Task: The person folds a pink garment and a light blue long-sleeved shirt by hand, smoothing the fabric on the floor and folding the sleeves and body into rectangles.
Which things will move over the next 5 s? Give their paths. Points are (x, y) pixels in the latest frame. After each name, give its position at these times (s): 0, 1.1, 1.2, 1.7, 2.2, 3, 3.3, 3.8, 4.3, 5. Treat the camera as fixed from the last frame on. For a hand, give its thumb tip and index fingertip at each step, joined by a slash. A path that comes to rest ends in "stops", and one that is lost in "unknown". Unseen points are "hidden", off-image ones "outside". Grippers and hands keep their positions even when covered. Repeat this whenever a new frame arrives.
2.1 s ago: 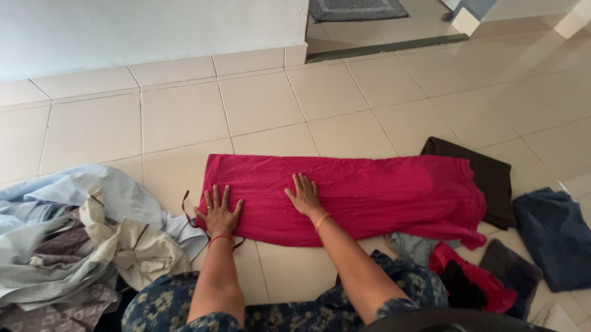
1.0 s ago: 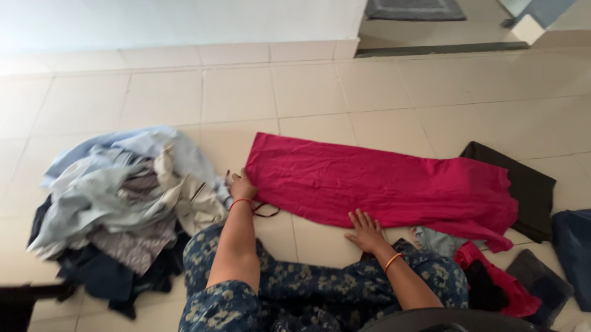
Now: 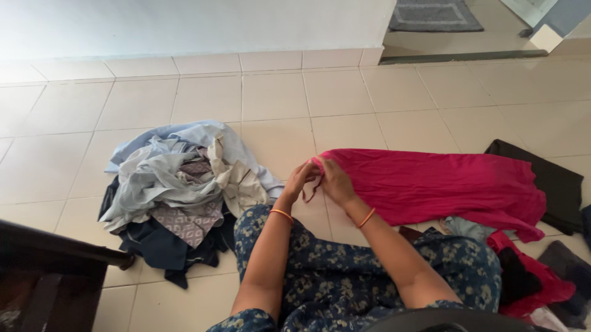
pink drawstring garment: (425, 187) (417, 194) (416, 194) (427, 182) (428, 184) (424, 183) (406, 174) (386, 168) (348, 166) (309, 169)
left hand: (310, 163)/(317, 165) (291, 160)/(293, 154) (300, 167)/(292, 152) (317, 178)/(323, 160) (311, 182)/(318, 167) (308, 164)/(308, 155) (286, 158)/(286, 151) (258, 155)/(256, 152) (211, 156)/(210, 155) (170, 173)/(168, 172)
right hand: (320, 175)/(317, 156) (322, 220)/(316, 209) (316, 220)/(312, 211) (330, 172)/(331, 157) (338, 166)/(340, 157) (330, 185)/(338, 161) (388, 201)/(390, 183) (435, 198)/(432, 189) (403, 196)/(412, 187) (431, 193)/(431, 185)

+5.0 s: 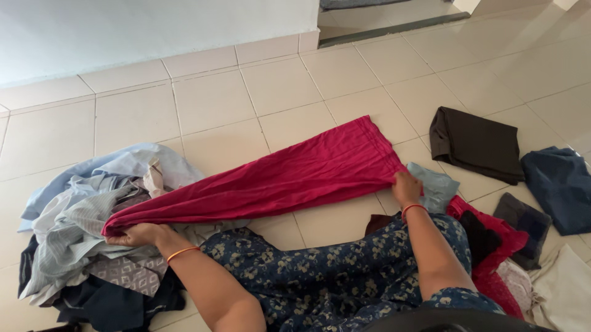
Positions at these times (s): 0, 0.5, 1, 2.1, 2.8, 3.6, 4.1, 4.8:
pink drawstring garment: (268, 184) (276, 198) (265, 199) (263, 193) (278, 189) stops
left hand: (107, 222)/(104, 222) (108, 230)/(103, 219) (98, 244)/(94, 246) (118, 206)/(98, 207) (283, 185)/(272, 173) (282, 185)/(271, 171) (281, 185)/(270, 171) (321, 190)/(311, 170)
right hand: (394, 182)/(393, 175) (429, 181)/(427, 182) (364, 132)/(364, 124) (346, 153)/(357, 141) (296, 182)/(299, 162) (358, 141)/(372, 126) (327, 175)/(337, 158) (358, 161)/(373, 144)

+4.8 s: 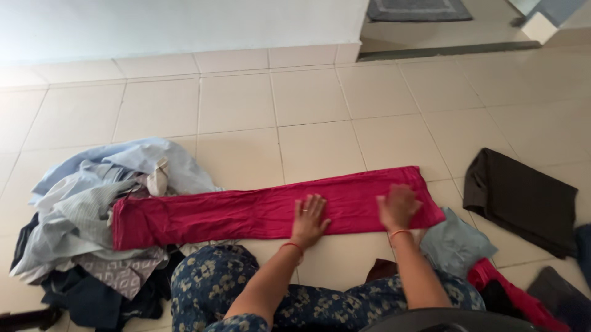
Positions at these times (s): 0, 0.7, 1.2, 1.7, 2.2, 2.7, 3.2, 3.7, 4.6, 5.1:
pink drawstring garment: (282, 211) (282, 211) (288, 219) (279, 226) (324, 210) (365, 204) (344, 215) (330, 216) (346, 219) (348, 212)
left hand: (331, 219)/(324, 196) (283, 209)/(268, 193) (148, 227)/(128, 236) (141, 213)/(130, 214) (321, 133)/(303, 124) (325, 230)/(321, 200) (275, 224)/(277, 217) (271, 214)/(272, 211) (287, 238)/(290, 218) (278, 223)/(281, 213)
right hand: (377, 194)/(397, 178) (386, 199)/(403, 185) (349, 216)/(361, 195) (317, 253)/(319, 230) (316, 252)/(320, 229) (313, 253)/(319, 229) (342, 220)/(354, 210) (379, 196)/(384, 195) (397, 203)/(411, 199) (416, 176)/(427, 158)

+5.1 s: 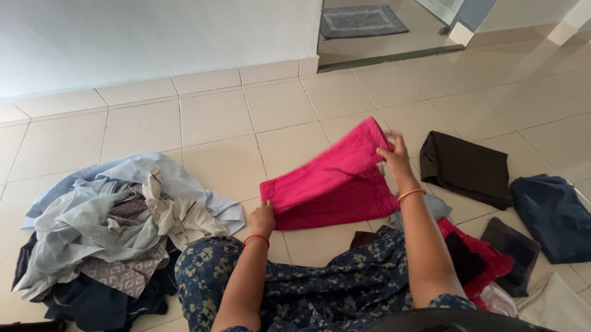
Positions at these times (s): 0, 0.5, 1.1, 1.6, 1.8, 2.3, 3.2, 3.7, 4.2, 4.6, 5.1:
pink drawstring garment: (328, 187) (325, 183) (296, 186) (306, 189) (309, 194) (306, 193) (311, 197) (314, 198) (314, 200) (316, 200) (323, 196)
left hand: (269, 211)/(270, 202) (265, 209)/(265, 199) (320, 217)/(318, 208) (275, 195)/(269, 188) (272, 192)/(267, 184) (263, 190)/(261, 182) (270, 203)/(267, 190) (274, 218)/(276, 205) (284, 235)/(277, 233) (265, 231)/(260, 211) (258, 205)/(261, 194)
right hand: (378, 149)/(384, 133) (372, 146)/(369, 146) (309, 135)/(305, 129) (347, 165)/(341, 157) (351, 187)/(346, 174) (331, 177)/(326, 168) (355, 180)/(349, 171) (360, 189)/(360, 184) (359, 190)/(364, 179) (322, 195)/(325, 178) (329, 196)/(342, 180)

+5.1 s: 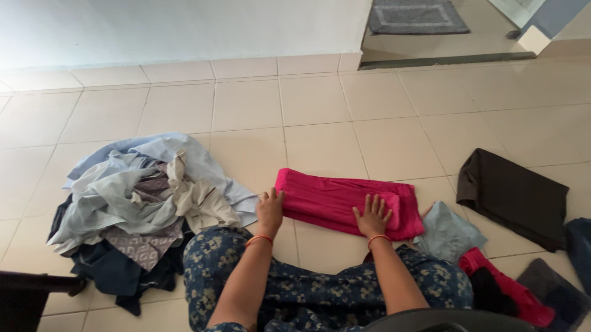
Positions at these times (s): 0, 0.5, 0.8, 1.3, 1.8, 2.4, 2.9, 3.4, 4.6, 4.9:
left hand: (279, 202)/(283, 192) (307, 207)/(307, 189) (322, 206)/(315, 189) (306, 201)/(292, 184) (295, 197)/(276, 182) (311, 199)/(296, 183) (298, 195)/(285, 180) stops
right hand: (352, 205)/(369, 190) (326, 209)/(333, 190) (313, 209)/(321, 188) (346, 204)/(363, 186) (372, 200)/(392, 185) (369, 201)/(387, 186) (354, 194)/(361, 177) (351, 197)/(358, 188) (327, 199)/(329, 194) (321, 197)/(324, 184)

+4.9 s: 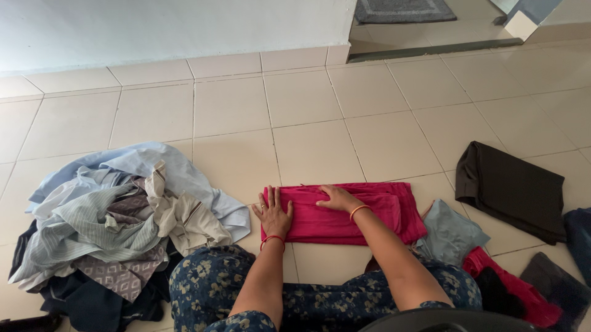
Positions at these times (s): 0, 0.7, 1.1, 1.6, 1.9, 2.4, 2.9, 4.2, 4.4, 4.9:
left hand: (291, 203)/(276, 187) (291, 203)/(276, 187) (291, 203)/(276, 188) (291, 203)/(275, 187) (291, 203)/(275, 188) (291, 203)/(276, 188) (293, 200)/(282, 184) (325, 232)/(317, 210) (321, 232)/(309, 212) (295, 227)/(276, 208)
right hand: (315, 204)/(317, 189) (321, 208)/(323, 193) (327, 208)/(323, 185) (316, 206)/(316, 185) (324, 206)/(327, 192) (328, 200)/(334, 190) (314, 222)/(320, 200) (330, 223)/(341, 200) (330, 222)/(343, 201) (358, 218)/(377, 202)

